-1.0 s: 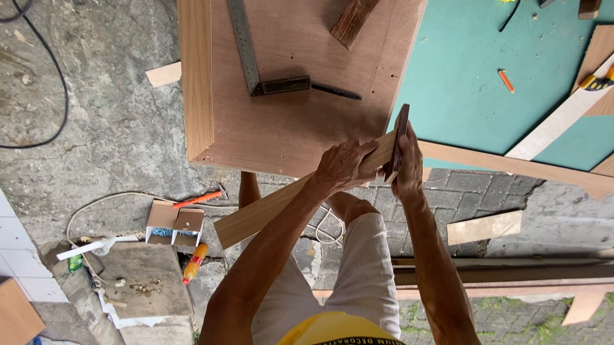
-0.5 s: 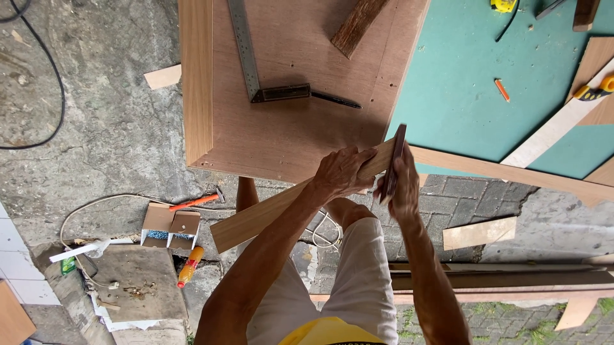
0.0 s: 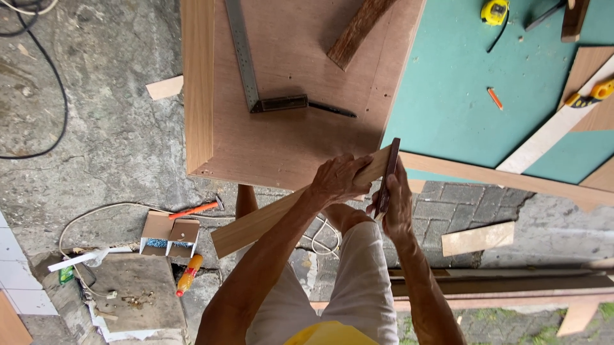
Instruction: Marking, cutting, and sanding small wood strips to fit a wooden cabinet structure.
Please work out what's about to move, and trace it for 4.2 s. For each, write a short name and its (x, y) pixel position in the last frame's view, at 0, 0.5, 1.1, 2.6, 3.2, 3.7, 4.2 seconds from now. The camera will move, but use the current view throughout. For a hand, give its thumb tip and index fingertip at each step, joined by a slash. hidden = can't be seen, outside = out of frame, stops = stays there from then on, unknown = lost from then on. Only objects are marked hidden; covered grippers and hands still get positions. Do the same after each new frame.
short mitered wood strip: (299, 203) (298, 202) (382, 184) (385, 204) (366, 199) (397, 109) (437, 93)
dark red sanding block: (388, 177) (391, 155) (406, 203) (452, 203) (437, 266) (437, 232) (419, 205)
left hand: (368, 185)/(370, 160) (368, 186)/(370, 160) (374, 193)/(382, 174) (425, 176)/(408, 165) (420, 266)/(396, 236) (397, 186)/(408, 164) (397, 35)/(397, 5)
right hand: (382, 181)/(393, 163) (395, 176)/(394, 154) (423, 213)/(403, 179) (442, 217)/(461, 174) (464, 273)/(432, 240) (415, 238)/(428, 194) (407, 198)/(406, 184)

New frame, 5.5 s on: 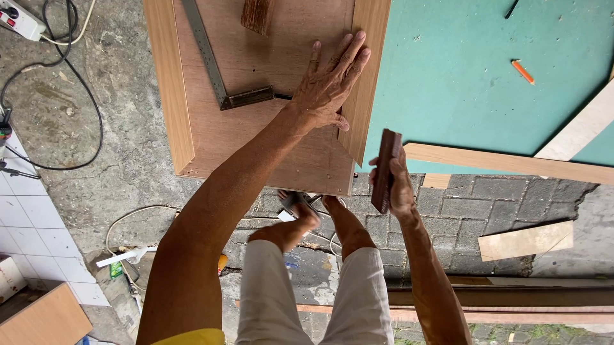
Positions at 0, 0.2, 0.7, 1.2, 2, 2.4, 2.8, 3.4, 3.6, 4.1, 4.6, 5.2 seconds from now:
short mitered wood strip: (371, 48) (369, 54) (365, 63) (369, 57) (369, 30) (373, 26) (374, 24) (369, 26) (370, 27) (370, 22) stops
dark red sanding block: (386, 171) (373, 145) (368, 159) (368, 164) (372, 124) (408, 37) (388, 65) outside outside outside (378, 91) (379, 88)
left hand: (344, 137)/(368, 51) (345, 138)/(368, 53) (354, 136)/(367, 51) (355, 138)/(368, 53) (344, 137)/(366, 51) (348, 115)/(367, 40) (351, 68)/outside (358, 33)/outside (359, 31)/outside (351, 32)/outside (347, 38)/outside (352, 40)/outside
right hand: (395, 159)/(389, 142) (385, 141)/(389, 115) (373, 155)/(377, 127) (374, 156)/(374, 135) (382, 103)/(378, 83) (419, 14)/outside (396, 35)/(399, 9) outside outside outside (382, 80)/(378, 65) (382, 78)/(377, 62)

